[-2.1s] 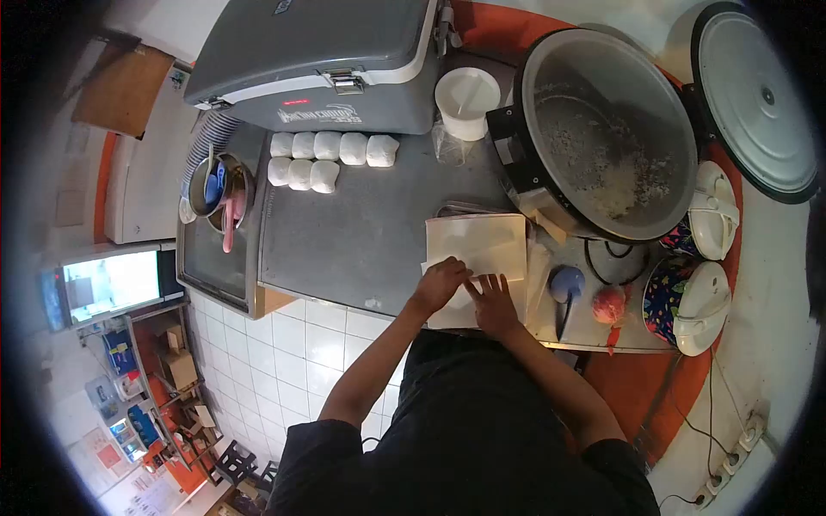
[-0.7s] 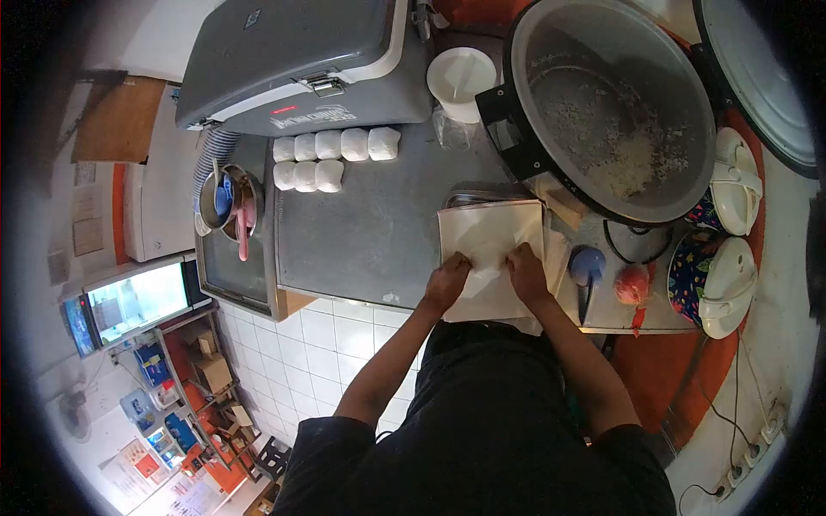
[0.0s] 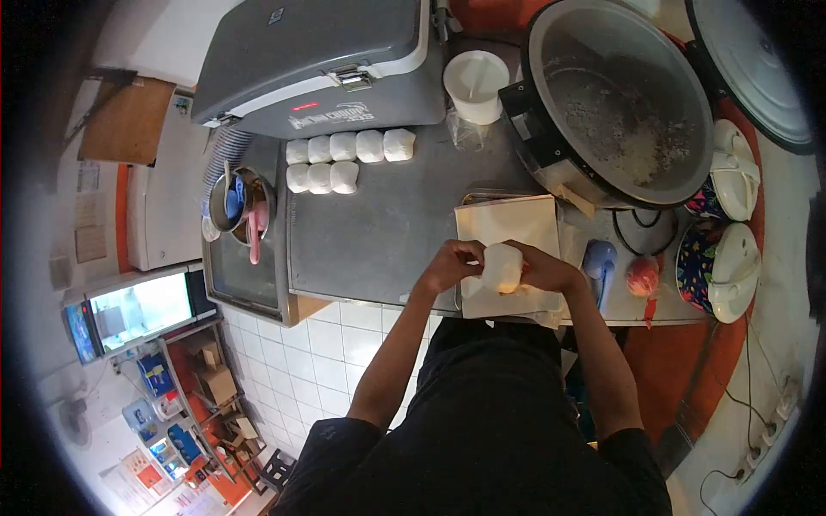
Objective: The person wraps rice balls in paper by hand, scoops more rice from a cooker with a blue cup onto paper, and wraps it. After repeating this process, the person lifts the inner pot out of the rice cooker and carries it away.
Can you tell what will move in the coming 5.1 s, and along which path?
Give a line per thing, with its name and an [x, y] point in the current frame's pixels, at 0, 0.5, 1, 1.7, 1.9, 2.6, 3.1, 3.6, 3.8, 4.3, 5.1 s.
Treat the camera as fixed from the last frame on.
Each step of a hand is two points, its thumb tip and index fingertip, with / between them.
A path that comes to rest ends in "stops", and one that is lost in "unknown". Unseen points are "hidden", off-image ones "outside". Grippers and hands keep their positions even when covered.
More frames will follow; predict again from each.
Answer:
paper-wrapped rice ball: [502, 267] [448, 240] [411, 258] [369, 174] stops
blue scoop cup with handle: [599, 262] [599, 262] [599, 262] [592, 272] [620, 282] [625, 149] [572, 139] [601, 123] [611, 156] [564, 108] [619, 114]
left hand: [484, 268]/[481, 262] [452, 236]/[452, 227] [413, 274]/[433, 245] [388, 167]/[352, 146] [438, 164]/[400, 134] [545, 111]/[531, 68] [546, 115]/[530, 67] [544, 104]/[532, 64] [544, 107]/[535, 70] [543, 105]/[533, 64] [501, 191]/[492, 170]
right hand: [505, 282]/[493, 249] [451, 258]/[452, 209] [417, 258]/[405, 232] [610, 298]/[620, 280] [660, 285]/[657, 262] [647, 143]/[649, 147] [604, 155]/[604, 156] [634, 132]/[621, 113] [644, 164]/[639, 157] [592, 130]/[591, 133] [645, 147]/[638, 161]

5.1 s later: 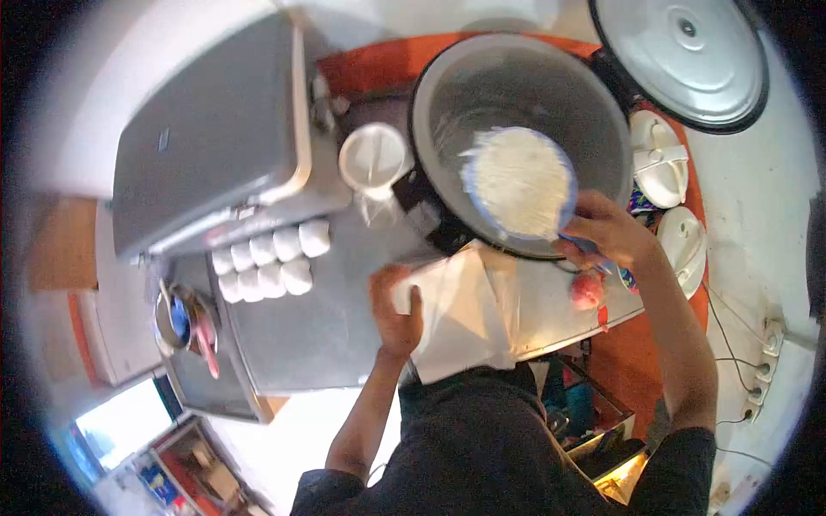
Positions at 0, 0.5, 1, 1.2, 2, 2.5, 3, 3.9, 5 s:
paper-wrapped rice ball: [454, 319] [454, 319] [454, 319] [454, 319] [454, 319] [448, 339] [442, 335] [442, 330] [445, 327]
blue scoop cup with handle: [521, 184] [467, 316] [440, 316] [441, 319] [547, 290] stops
left hand: [417, 284]/[404, 264] [437, 379]/[433, 365] [431, 378]/[427, 381] [431, 377]/[428, 378] [428, 371]/[423, 367] [422, 365]/[422, 360] [401, 322]/[399, 319] [411, 344]/[395, 338] [421, 294]/[421, 283]
right hand: [554, 218]/[550, 230] [477, 336]/[472, 330] [467, 343]/[455, 322] [469, 342]/[459, 320] [550, 317]/[566, 298] [475, 359]/[470, 343] [481, 310]/[484, 304] [447, 347]/[433, 323] [451, 345]/[432, 323]

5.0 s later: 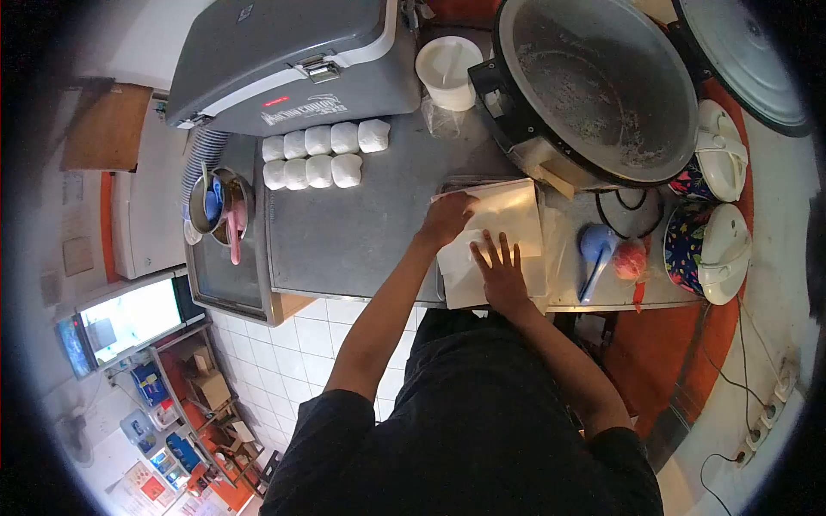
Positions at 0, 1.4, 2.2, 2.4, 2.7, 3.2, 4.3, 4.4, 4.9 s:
paper-wrapped rice ball: [490, 239] [483, 238] [486, 255] [487, 278] [477, 275] [430, 234] [365, 166] stops
left hand: [471, 207]/[473, 197] [462, 239]/[464, 233] [468, 250]/[473, 240] [468, 281]/[463, 266] [463, 274]/[459, 265] [444, 229]/[433, 218] [358, 185]/[347, 161] [354, 184]/[341, 152] [320, 182]/[268, 170]
right hand: [488, 270]/[475, 240] [501, 225]/[503, 219] [505, 247]/[504, 233] [494, 279]/[475, 256] [480, 273]/[463, 233] [437, 260]/[442, 203] [358, 183]/[368, 145] [366, 179]/[365, 141] [378, 180]/[373, 146]

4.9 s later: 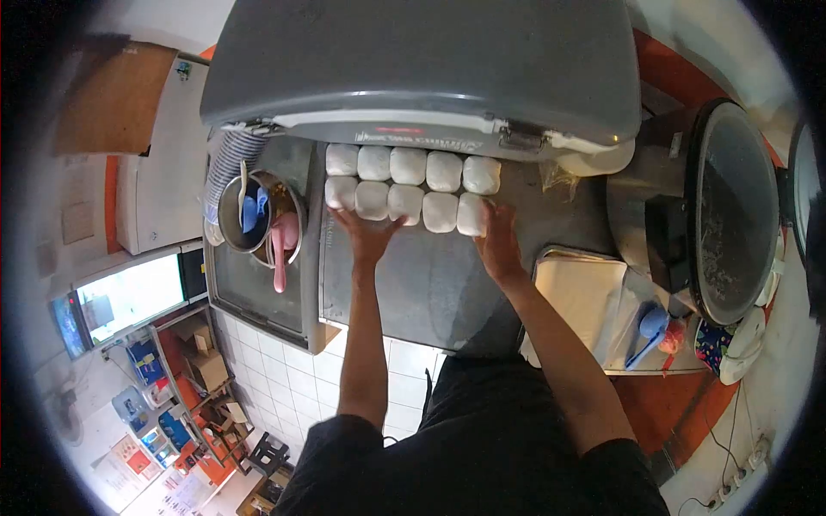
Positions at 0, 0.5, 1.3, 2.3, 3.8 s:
blue scoop cup with handle: [653, 326] [646, 320] [703, 226] [633, 194] [663, 200]
left hand: [405, 218]/[338, 192] [456, 273]/[421, 245] [699, 285]/[709, 222] [683, 284]/[694, 243] [679, 280]/[686, 233]
right hand: [478, 233]/[487, 197] [651, 320]/[676, 313] [734, 234]/[733, 228] [663, 225]/[665, 230] [702, 229]/[700, 202]

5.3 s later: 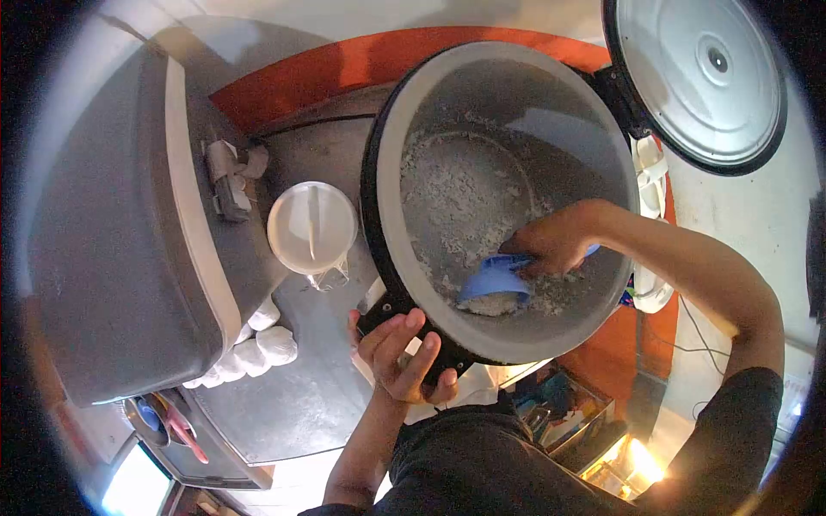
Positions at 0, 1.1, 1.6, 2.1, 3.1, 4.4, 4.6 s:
blue scoop cup with handle: [494, 285] [424, 408] [414, 394] [423, 402] [423, 402] hidden hidden
gray inner pot of rice cooker: [506, 201] [506, 201] [506, 201] [506, 201] [586, 189] outside outside
left hand: [452, 368]/[439, 335] [363, 445]/[348, 430] [365, 461]/[348, 445] [381, 451]/[368, 437] [424, 281]/[381, 256] outside outside
right hand: [525, 274]/[518, 263] [433, 404]/[431, 391] [426, 389]/[429, 376] [571, 371]/[578, 356] [678, 179]/[650, 162] outside outside

